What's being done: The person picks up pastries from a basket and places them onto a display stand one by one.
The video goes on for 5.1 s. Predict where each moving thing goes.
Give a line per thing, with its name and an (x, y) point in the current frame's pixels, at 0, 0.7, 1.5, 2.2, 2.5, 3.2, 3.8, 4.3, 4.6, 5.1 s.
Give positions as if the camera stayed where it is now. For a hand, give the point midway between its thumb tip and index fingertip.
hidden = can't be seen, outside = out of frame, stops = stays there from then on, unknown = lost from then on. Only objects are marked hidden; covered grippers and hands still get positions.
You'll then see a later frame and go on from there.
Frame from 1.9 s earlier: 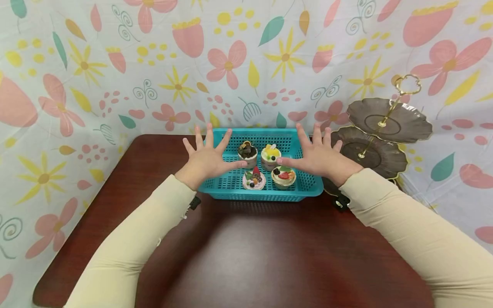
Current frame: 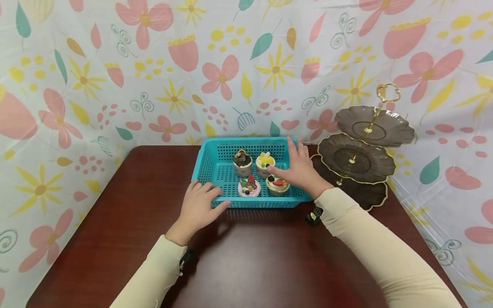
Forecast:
cream tart with strawberry and green leaf: (277, 185) (277, 185) (274, 187) (275, 180) (276, 173) (291, 154) (324, 134) (357, 120) (367, 117) (370, 120)
right hand: (287, 152) (280, 173) (281, 182) (281, 178) (282, 174) (297, 156) (329, 136) (362, 122) (370, 119) (374, 121)

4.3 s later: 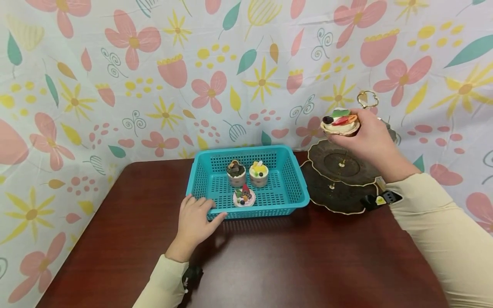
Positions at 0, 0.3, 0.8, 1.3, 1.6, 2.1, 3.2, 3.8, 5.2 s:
cream tart with strawberry and green leaf: (340, 125) (349, 122) (353, 125) (356, 125) (357, 125) (355, 126) (354, 130) stops
right hand: (345, 127) (353, 124) (357, 125) (359, 127) (364, 125) (363, 124) (351, 140) (290, 182) (271, 198)

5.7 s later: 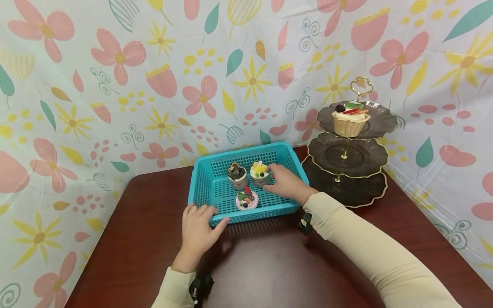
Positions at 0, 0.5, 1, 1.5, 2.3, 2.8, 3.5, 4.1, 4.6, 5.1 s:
right hand: (272, 179) (265, 175) (259, 169) (259, 167) (260, 170) (260, 172) (262, 177) (268, 176) stops

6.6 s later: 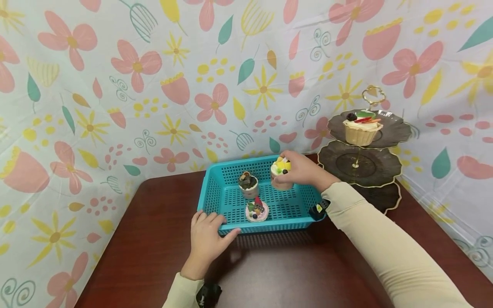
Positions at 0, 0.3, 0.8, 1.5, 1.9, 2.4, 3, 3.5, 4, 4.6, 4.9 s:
round pink cake with yellow fruit topping: (281, 174) (282, 175) (284, 168) (304, 156) (319, 159) (328, 172) (349, 174) (361, 171) (369, 165) (371, 162) (373, 161)
right hand: (285, 171) (285, 172) (288, 165) (306, 151) (320, 153) (331, 166) (352, 166) (366, 164) (371, 161) (373, 152) (374, 150)

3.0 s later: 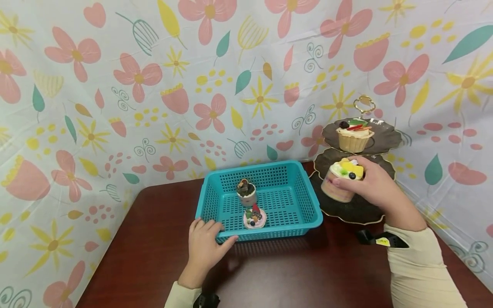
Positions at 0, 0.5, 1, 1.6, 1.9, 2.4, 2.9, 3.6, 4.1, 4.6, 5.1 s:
round pink cake with yellow fruit topping: (344, 179) (355, 177) (363, 170) (365, 168) (367, 167) (367, 167) (369, 166) stops
right hand: (346, 171) (360, 170) (365, 167) (366, 158) (367, 156) (370, 157) (370, 159) (387, 159) (380, 165) (380, 164) (381, 159)

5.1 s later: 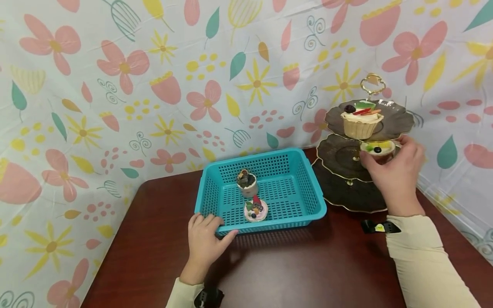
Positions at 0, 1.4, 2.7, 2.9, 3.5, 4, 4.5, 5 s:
right hand: (389, 146) (290, 161) (256, 194) (256, 197) (258, 208) (256, 210) (257, 209) (254, 199)

